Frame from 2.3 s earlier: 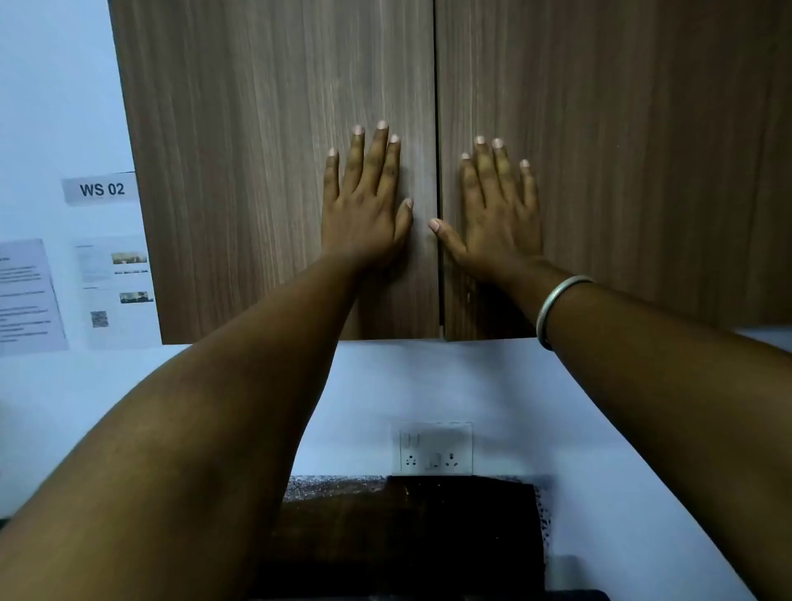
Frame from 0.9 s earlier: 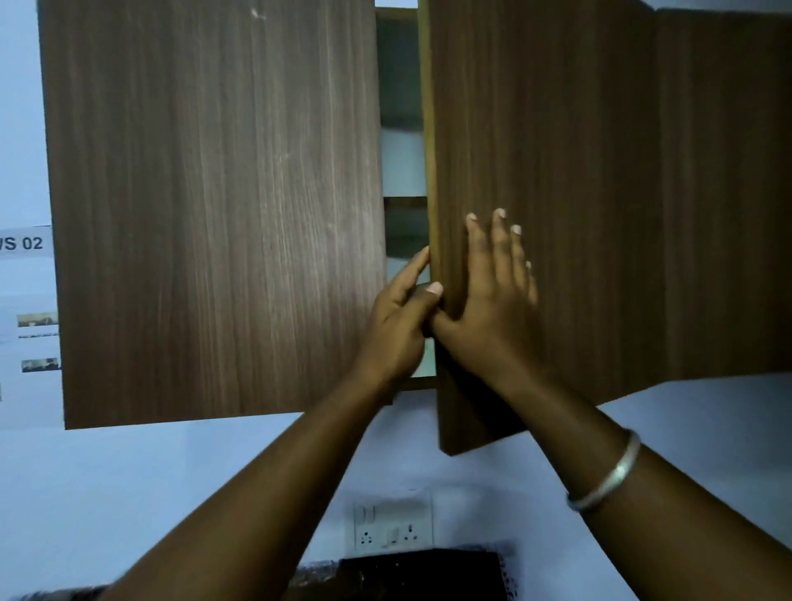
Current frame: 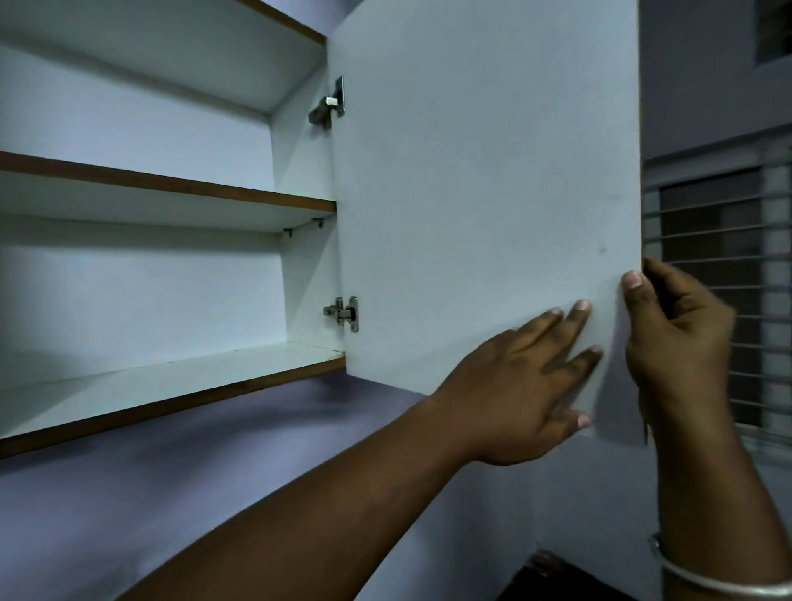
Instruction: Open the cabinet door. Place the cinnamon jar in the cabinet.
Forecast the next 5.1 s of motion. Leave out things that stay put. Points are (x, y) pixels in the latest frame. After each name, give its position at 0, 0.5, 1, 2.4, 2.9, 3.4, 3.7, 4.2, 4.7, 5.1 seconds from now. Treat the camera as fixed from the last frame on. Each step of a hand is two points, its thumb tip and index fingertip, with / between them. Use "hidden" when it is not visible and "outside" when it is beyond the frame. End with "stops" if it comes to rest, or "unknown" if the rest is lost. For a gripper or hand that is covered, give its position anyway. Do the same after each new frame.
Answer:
wooden cabinet door with white inner face: (483, 192) (403, 209) (289, 234) hidden hidden hidden hidden hidden hidden hidden
left hand: (580, 413)/(591, 341) (288, 397)/(281, 377) outside unknown

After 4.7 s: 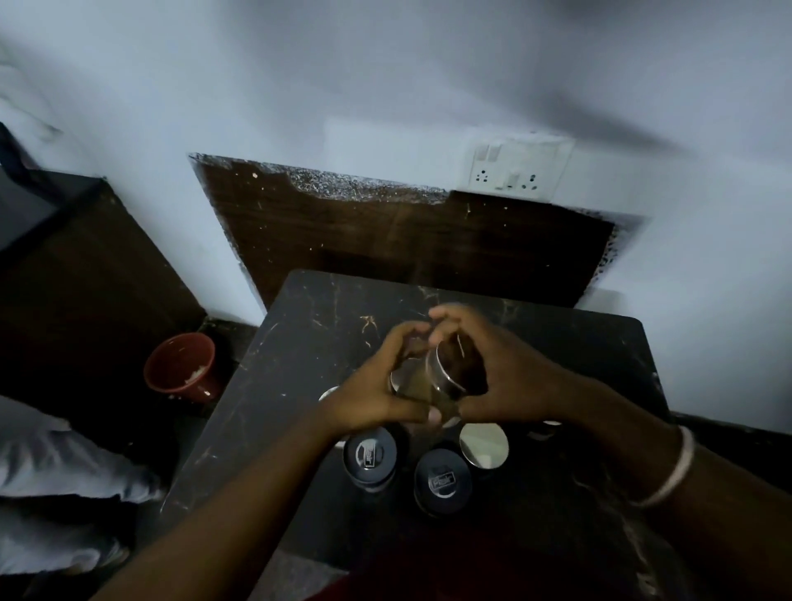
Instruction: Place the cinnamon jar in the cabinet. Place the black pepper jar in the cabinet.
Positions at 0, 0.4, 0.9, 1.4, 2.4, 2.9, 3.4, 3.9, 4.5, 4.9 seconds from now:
cinnamon jar with steel lid: (427, 378) (536, 255) (607, 235) outside outside outside outside stops
black pepper jar with steel lid: (411, 386) (411, 386) (411, 386) (411, 386) (411, 386) (411, 386) (411, 386) (411, 386) (402, 386) (415, 364)
left hand: (437, 410)/(433, 326) (482, 243)/(506, 248) (555, 218)/(561, 198) outside/(560, 32) outside outside outside (390, 233)/(398, 200) (376, 409)/(385, 385) (407, 366)/(408, 328)
right hand: (446, 415)/(428, 313) (598, 145)/(546, 128) (664, 118)/(595, 117) outside outside outside outside (407, 230)/(409, 204) (405, 409)/(385, 360) (395, 369)/(398, 313)

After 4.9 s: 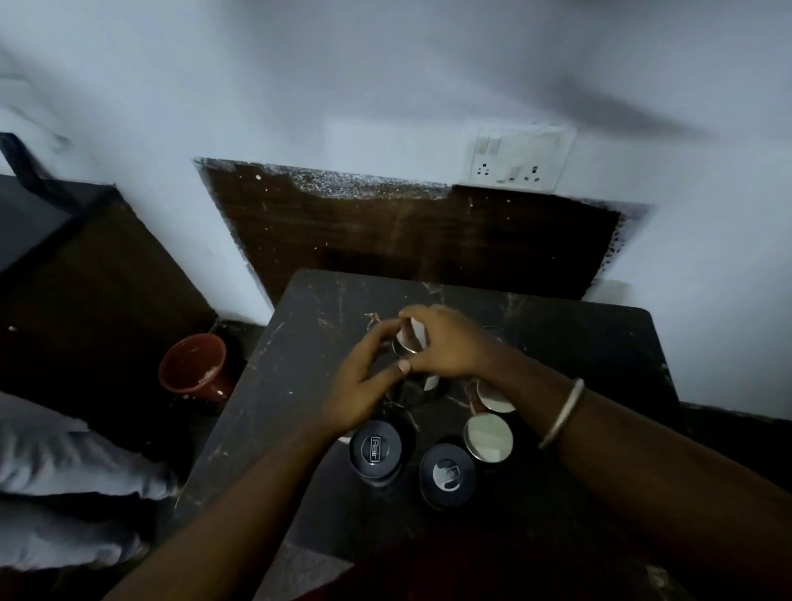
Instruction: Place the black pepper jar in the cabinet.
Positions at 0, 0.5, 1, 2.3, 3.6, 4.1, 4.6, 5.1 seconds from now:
black pepper jar with steel lid: (415, 359) (476, 284) (516, 263) outside outside outside stops
left hand: (407, 361)/(407, 324) (434, 197)/(436, 171) (441, 169)/(472, 127) outside outside outside outside (428, 413)/(452, 402)
right hand: (396, 365)/(398, 309) (506, 156)/(459, 192) (571, 165)/(535, 139) outside outside outside (358, 46)/outside (462, 401)/(492, 362)

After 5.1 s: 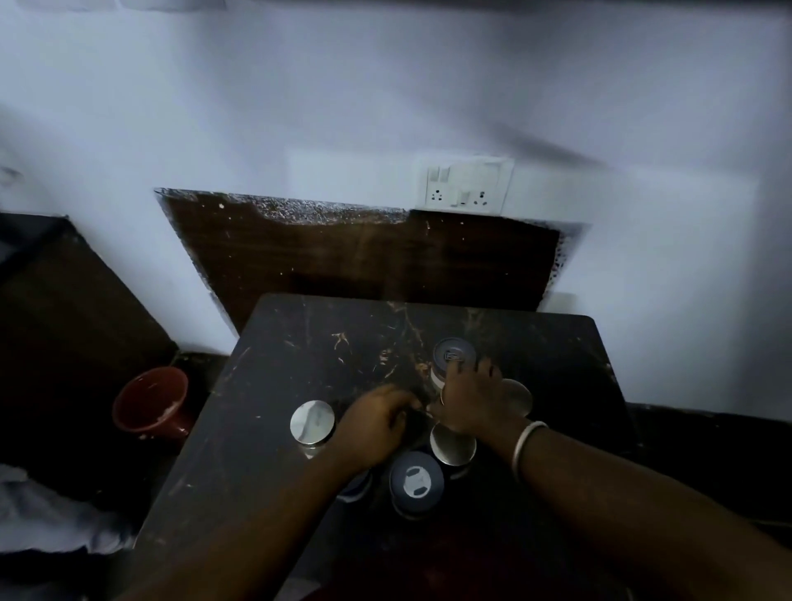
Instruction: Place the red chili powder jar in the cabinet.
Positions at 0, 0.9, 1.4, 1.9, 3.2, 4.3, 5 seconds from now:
red chili powder jar with steel lid: (464, 403) (419, 306) (479, 200) (481, 198) outside outside outside
left hand: (394, 419)/(417, 408) (412, 256)/(433, 259) (424, 111)/(496, 136) (423, 110)/(501, 139) outside outside (407, 260)/(430, 231)
right hand: (427, 408)/(454, 370) (408, 285)/(418, 237) (519, 151)/(493, 91) (515, 147)/(489, 85) outside outside (409, 281)/(412, 270)

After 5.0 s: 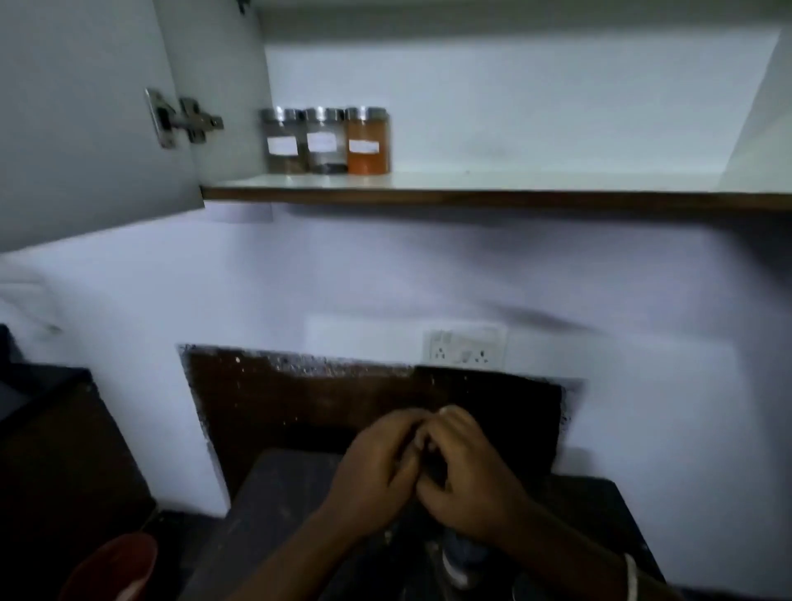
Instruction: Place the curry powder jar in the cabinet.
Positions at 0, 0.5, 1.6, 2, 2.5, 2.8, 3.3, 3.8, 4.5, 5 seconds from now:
garam masala jar with grey lid: hidden outside (432, 573) (447, 529) (461, 538) (464, 538) (464, 521) (446, 330) (419, 105) (406, 137)
left hand: (417, 447)/(438, 420) outside (393, 507)/(420, 497) (379, 459)/(449, 458) (395, 462)/(471, 474) (399, 460)/(475, 479) (402, 445)/(479, 460) (393, 251)/(452, 270) (369, 166)/(354, 176) (362, 160)/(355, 174)
right hand: (419, 469)/(423, 457) outside (418, 517)/(417, 491) (481, 483)/(459, 441) (501, 486)/(475, 437) (507, 488)/(480, 435) (507, 473)/(483, 421) (464, 309)/(483, 214) (402, 96)/(435, 69) (396, 130)/(424, 109)

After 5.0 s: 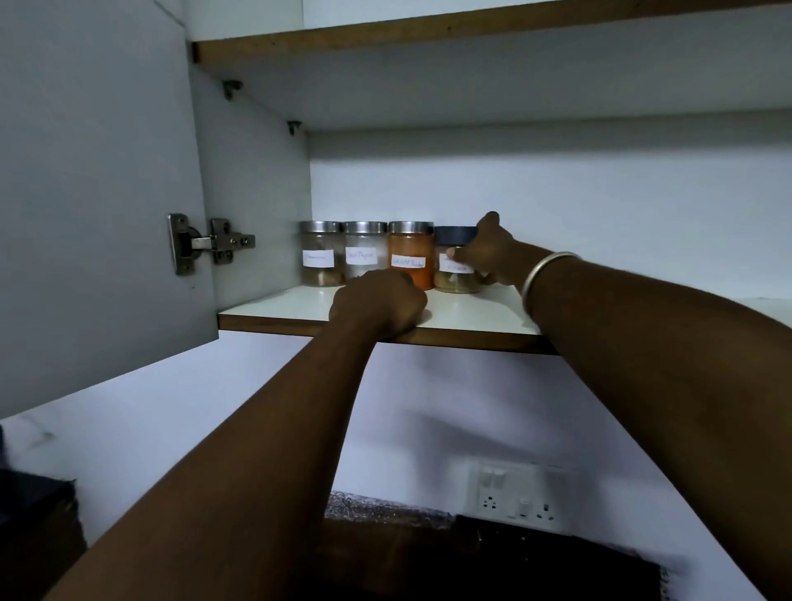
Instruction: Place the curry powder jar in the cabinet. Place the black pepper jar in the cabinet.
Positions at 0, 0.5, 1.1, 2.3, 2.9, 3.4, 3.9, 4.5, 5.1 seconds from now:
left hand: (412, 291)/(402, 306) (409, 284)/(402, 309) (469, 541)/(500, 517) outside outside outside outside outside (560, 221)/(576, 252)
right hand: (448, 254)/(478, 232) (457, 291)/(469, 280) (483, 565)/(492, 532) outside outside outside outside unknown

